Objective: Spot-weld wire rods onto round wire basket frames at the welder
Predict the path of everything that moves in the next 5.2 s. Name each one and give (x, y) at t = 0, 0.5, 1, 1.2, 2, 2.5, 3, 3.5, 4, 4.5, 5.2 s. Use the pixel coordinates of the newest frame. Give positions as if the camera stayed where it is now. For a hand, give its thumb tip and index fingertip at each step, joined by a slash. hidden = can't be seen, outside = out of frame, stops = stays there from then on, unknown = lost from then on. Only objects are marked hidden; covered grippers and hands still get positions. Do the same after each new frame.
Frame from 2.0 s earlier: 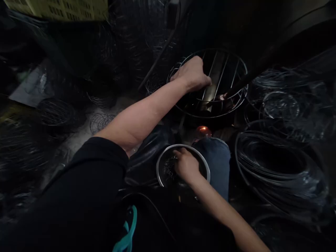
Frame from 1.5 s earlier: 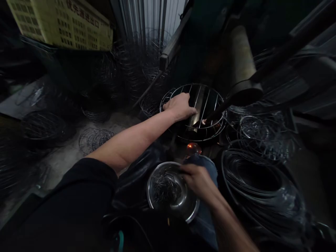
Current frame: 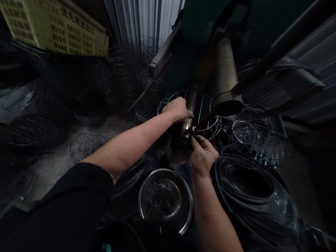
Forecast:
round wire basket frame: (189, 119) (189, 121) (188, 124) (187, 123) (188, 137) (187, 139) (185, 137) (185, 140) (185, 140) (186, 140) (188, 142)
left hand: (193, 116)/(186, 107) (192, 118)/(185, 112) (192, 118)/(185, 111) (193, 118)/(185, 111) (172, 139)/(177, 128) (179, 142)/(179, 131) (181, 143)/(177, 135) (182, 146)/(178, 139) (186, 147)/(180, 141) (186, 147)/(183, 144) (178, 153)/(184, 144)
right hand: (192, 137)/(192, 135) (192, 140)/(193, 138) (191, 139)/(192, 138) (191, 140)/(191, 137) (183, 192)/(178, 176) (188, 184)/(189, 173) (201, 151)/(200, 148) (204, 151)/(208, 147) (202, 140)/(206, 138) (204, 142)/(206, 139) (210, 162)/(211, 156)

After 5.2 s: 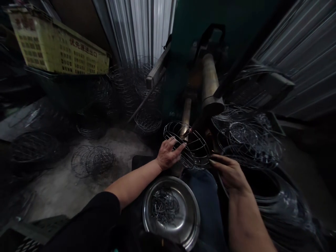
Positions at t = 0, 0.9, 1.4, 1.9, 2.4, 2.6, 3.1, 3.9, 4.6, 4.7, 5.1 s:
left hand: (180, 157)/(184, 147) (182, 151)/(188, 147) (183, 149)/(189, 146) (182, 149)/(186, 143) (181, 149)/(184, 141) (181, 148)/(182, 138) (182, 148)/(180, 137) (180, 145)/(174, 134) (179, 144)/(173, 135) stops
right hand: (211, 162)/(211, 157) (207, 156)/(210, 151) (208, 153)/(211, 149) (204, 147)/(205, 144) (205, 145)/(206, 139) (203, 144)/(207, 139) (207, 153)/(208, 149) (201, 143)/(203, 139) (199, 138)/(201, 134) (200, 138)/(201, 135) (202, 144)/(204, 140)

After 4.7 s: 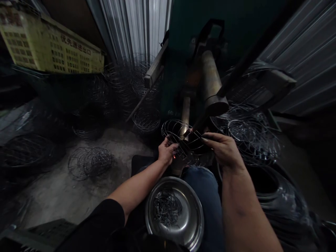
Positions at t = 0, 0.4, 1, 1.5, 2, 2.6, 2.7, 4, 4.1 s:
round wire basket frame: (184, 141) (185, 143) (185, 143) (187, 145) (188, 146) (191, 148) (191, 149) (187, 144) (187, 144)
left hand: (179, 145)/(173, 136) (178, 145)/(174, 138) (177, 145)/(175, 142) (179, 148)/(178, 147) (180, 155)/(177, 148) (184, 157)/(183, 143) (185, 157)/(185, 144) (185, 151)/(183, 144) (184, 150)/(183, 143)
right hand: (201, 139)/(203, 135) (204, 145)/(205, 141) (202, 147)/(203, 142) (209, 153)/(210, 148) (214, 157)/(214, 151) (213, 161)/(217, 156) (210, 160)/(214, 156) (208, 151)/(210, 147) (207, 149)/(210, 145)

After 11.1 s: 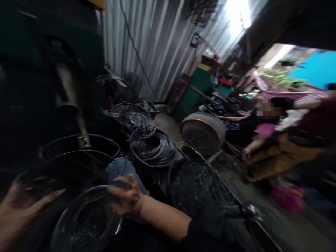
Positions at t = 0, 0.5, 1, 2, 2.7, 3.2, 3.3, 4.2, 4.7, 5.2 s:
round wire basket frame: hidden (86, 165) (88, 158) (79, 146) (84, 147) (86, 146) (85, 147) (83, 146) stops
short wire rod piece: hidden hidden hidden hidden hidden (98, 216) (99, 212) (132, 177) (128, 174) (118, 174)
right hand: (111, 205)/(108, 189) (108, 168)/(114, 155) (105, 163)/(111, 152) (115, 137)/(116, 138) (99, 215)/(94, 218) (95, 219)/(98, 213) (98, 213)/(101, 210) (128, 176)/(135, 173) (126, 174)/(130, 170) (115, 172)/(119, 169)

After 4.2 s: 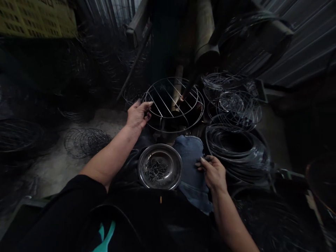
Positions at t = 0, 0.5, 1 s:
short wire rod piece: (200, 160) (197, 155) (191, 149)
right hand: (199, 158)/(204, 158) (197, 154)/(200, 152) (191, 146)/(191, 144)

